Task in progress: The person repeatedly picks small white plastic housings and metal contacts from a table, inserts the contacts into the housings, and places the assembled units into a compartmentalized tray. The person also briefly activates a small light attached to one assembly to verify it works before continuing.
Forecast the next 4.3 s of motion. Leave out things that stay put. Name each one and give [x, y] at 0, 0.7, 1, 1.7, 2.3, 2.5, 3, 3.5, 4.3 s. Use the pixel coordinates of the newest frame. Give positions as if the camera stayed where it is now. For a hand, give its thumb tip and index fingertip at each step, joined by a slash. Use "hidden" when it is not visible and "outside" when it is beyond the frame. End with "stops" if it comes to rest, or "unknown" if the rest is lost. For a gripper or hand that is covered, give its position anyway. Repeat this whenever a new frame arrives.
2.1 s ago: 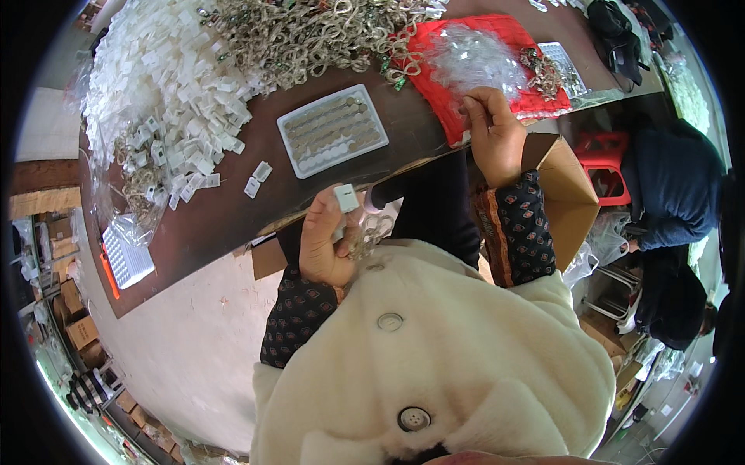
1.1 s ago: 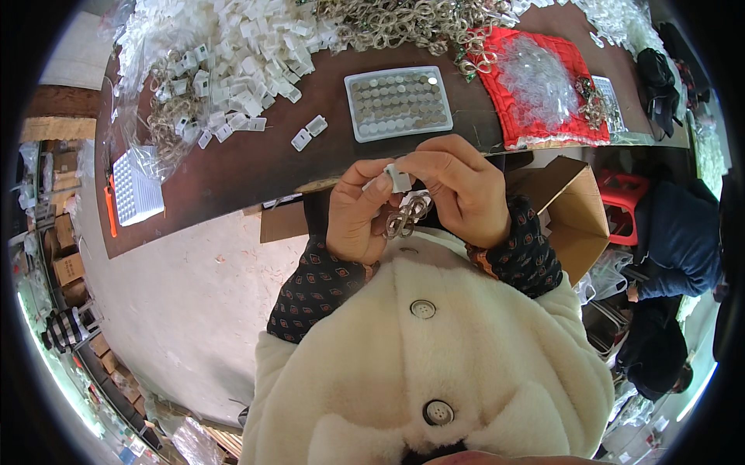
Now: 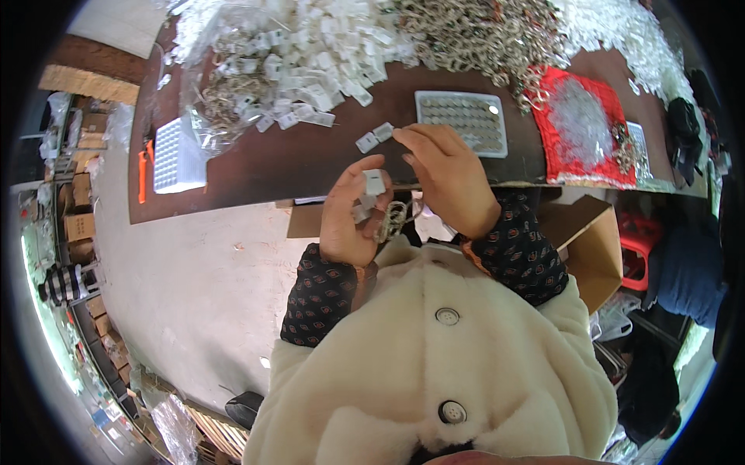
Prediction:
white hinged plastic housing: [375, 137] [369, 143] [378, 155] [389, 153] [428, 148] [417, 152] [428, 153] [432, 151] [379, 170]
left hand: [356, 169]/[374, 160] [292, 81]/[277, 73] [292, 68]/[280, 67] [297, 54]/[287, 46] outside [349, 5]/outside [352, 23]/[327, 1] [407, 167]/[408, 140] [384, 186]/[378, 172]
right hand: [416, 160]/[400, 135] [391, 153]/[381, 139] [398, 166]/[389, 146] [409, 168]/[404, 146] [441, 167]/[443, 144] [432, 169]/[431, 145] [442, 170]/[442, 148] [443, 174]/[447, 151] [523, 92]/[528, 87]

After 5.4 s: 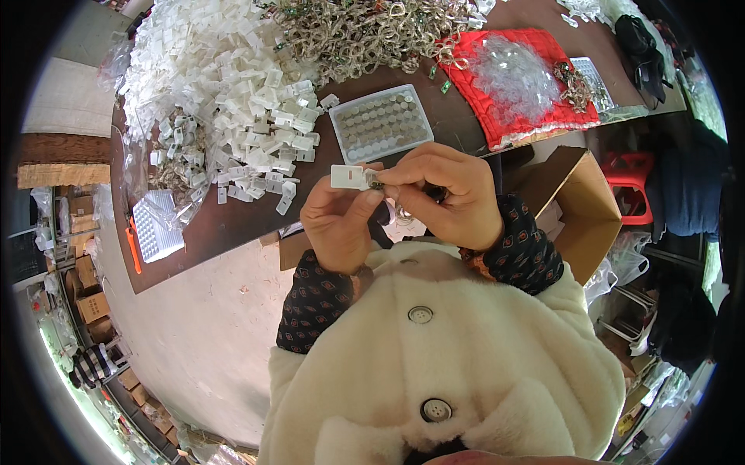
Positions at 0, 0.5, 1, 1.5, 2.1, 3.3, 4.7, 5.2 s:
white hinged plastic housing: [353, 178] [348, 175] [333, 171] [340, 173] [342, 172] [365, 170] [379, 168] [378, 171]
coiled LED wire with green circuit board: [387, 186] [381, 197] [371, 208] [371, 209] [383, 201] [393, 193] [398, 204] [399, 201]
left hand: [376, 196]/[361, 173] [373, 202]/[353, 191] [350, 193]/[334, 181] [339, 198]/[332, 182] [333, 192]/[340, 179] [353, 188]/[358, 175] [372, 189]/[374, 180] [366, 185]/[371, 176]
right hand: [398, 190]/[387, 175] [393, 204]/[378, 183] [377, 200]/[361, 179] [373, 195]/[382, 183] [367, 204]/[368, 191] [424, 136]/[422, 128] [396, 188]/[386, 175] [417, 142]/[405, 130]

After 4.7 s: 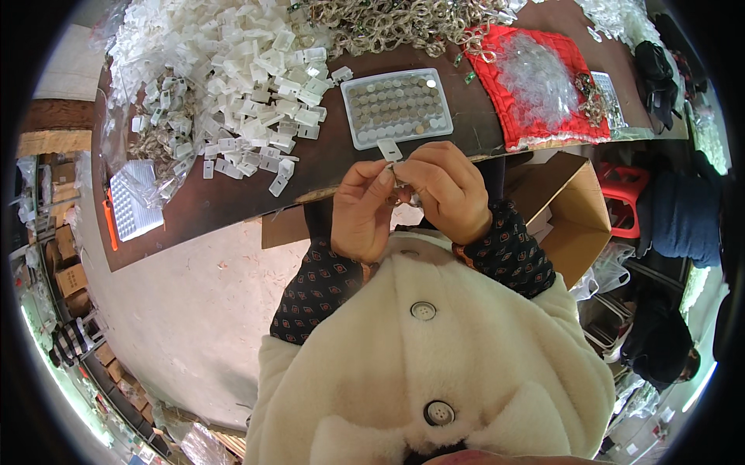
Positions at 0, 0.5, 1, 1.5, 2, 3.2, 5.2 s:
white hinged plastic housing: [391, 155] [390, 157] [381, 151] [373, 159] [379, 182] [402, 175] [404, 190]
coiled LED wire with green circuit board: [407, 196] [410, 193] [407, 192] [395, 202] [380, 210] [416, 197] [407, 212]
left hand: [381, 177]/[384, 167] [375, 172]/[382, 162] [371, 173]/[374, 161] [360, 180]/[368, 169] [357, 182]/[377, 162] [386, 173]/[393, 174] [395, 190]/[394, 178]
right hand: [410, 179]/[404, 165] [434, 132]/[425, 116] [404, 159]/[405, 152] [396, 190]/[395, 162] [396, 195]/[390, 186] [518, 127]/[522, 115] [426, 193]/[421, 178]

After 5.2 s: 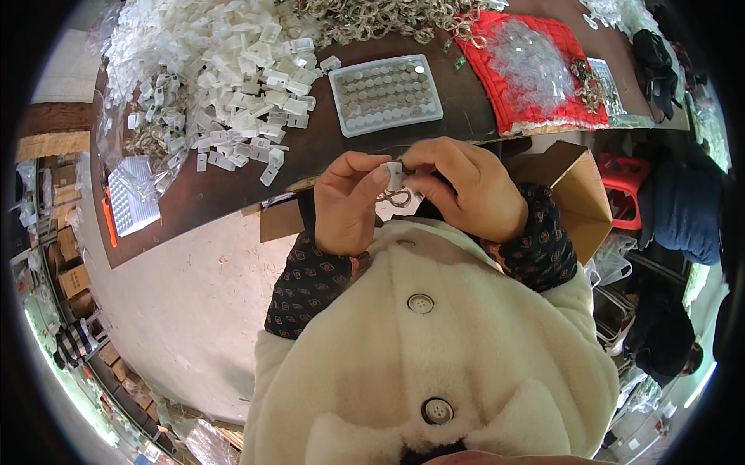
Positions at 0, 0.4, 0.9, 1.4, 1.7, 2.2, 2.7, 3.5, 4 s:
white hinged plastic housing: [392, 176] [387, 175] [262, 205] hidden hidden hidden [343, 203] [353, 207] [359, 209]
white hinged plastic housing: [272, 166] [272, 166] [272, 166] [276, 156] [359, 166] [378, 170] [375, 167] [353, 185] [379, 173]
coiled LED wire with green circuit board: hidden hidden [470, 44] [533, 10] [389, 183] [397, 186] [415, 194] [438, 206] [450, 212]
left hand: [383, 176]/[382, 164] [368, 169]/[383, 155] [287, 178]/[274, 172] [277, 169]/[272, 164] [346, 179]/[349, 168] [381, 190]/[368, 150] [375, 191]/[362, 161] [355, 204]/[347, 178] [383, 197]/[364, 175]
right hand: [414, 178]/[408, 162] [447, 124]/[440, 110] [476, 47]/[470, 33] [539, 14]/outside [409, 187]/[388, 167] [403, 186]/[390, 173] [414, 181]/[408, 167] [418, 216]/[420, 204] [417, 209]/[412, 189]

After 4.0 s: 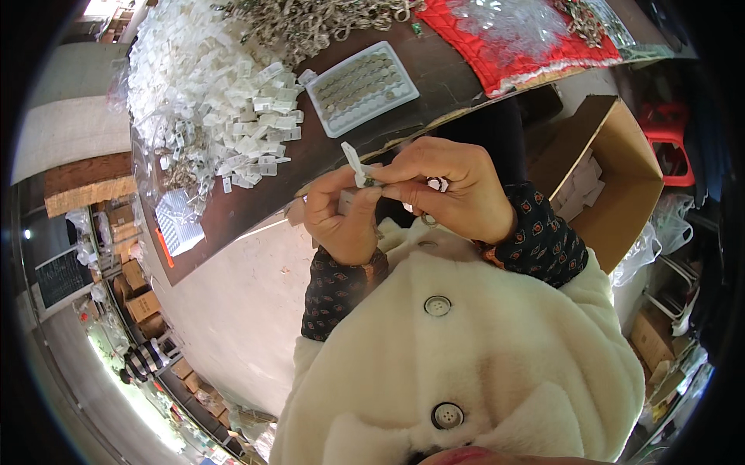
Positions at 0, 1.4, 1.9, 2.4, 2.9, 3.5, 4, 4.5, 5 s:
white hinged plastic housing: [355, 165] [345, 144] [345, 137] [345, 138] [353, 135] [341, 136] [337, 139] [337, 144] [343, 152]
coiled LED wire with green circuit board: [428, 189] [376, 180] [377, 181] [379, 185] [379, 190] [371, 182] [370, 185] [369, 195] [372, 203]
left hand: [369, 187]/[347, 169] [342, 161]/[345, 147] [340, 154]/[347, 141] [345, 160]/[347, 141] [346, 159]/[356, 146] [335, 154]/[342, 142] [330, 157]/[335, 144] [333, 164]/[341, 148] [336, 170]/[345, 155]
right hand: [395, 192]/[379, 174] [402, 99]/[396, 88] [398, 88]/[389, 77] [365, 151]/[346, 144] [366, 150]/[342, 143] [379, 100]/[360, 91] [372, 99]/[356, 91] [353, 146]/[339, 140] [352, 142]/[345, 124]

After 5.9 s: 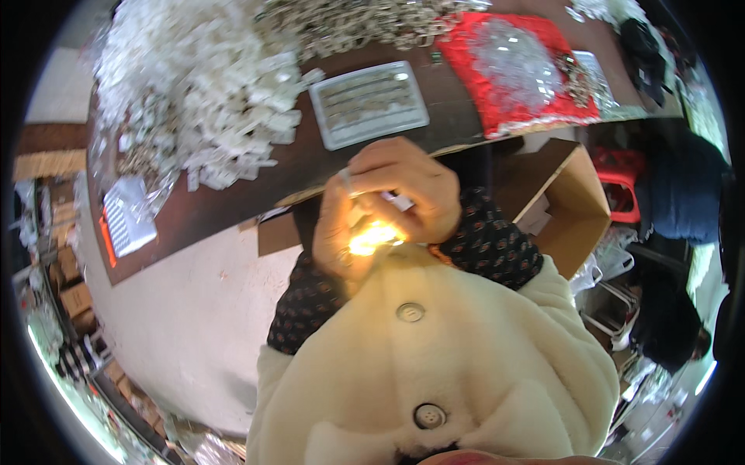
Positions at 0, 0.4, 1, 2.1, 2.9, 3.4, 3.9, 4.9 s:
white hinged plastic housing: [346, 178] [383, 178] [388, 180] [311, 196] hidden hidden hidden hidden
coiled LED wire with green circuit board: [372, 237] [406, 216] [407, 223] [323, 244] [331, 232] [376, 217] [380, 196] hidden
white hinged plastic housing: hidden hidden hidden hidden [318, 190] [356, 174] [342, 155] [322, 186]
coiled LED wire with green circuit board: hidden hidden hidden hidden hidden [435, 59] [425, 103] [350, 205]
left hand: [332, 187]/[364, 173] [363, 175]/[387, 170] [367, 179]/[381, 172] [292, 192]/[305, 180] [296, 183]/[322, 177] [342, 185]/[353, 176] [334, 175]/[340, 157] [332, 209]/[316, 185]
right hand: [366, 196]/[357, 183] [487, 114]/[488, 99] [502, 91]/[500, 84] [333, 171]/[324, 157] [350, 168]/[317, 168] [448, 60]/[435, 51] [428, 110]/[431, 94] [362, 204]/[352, 191]

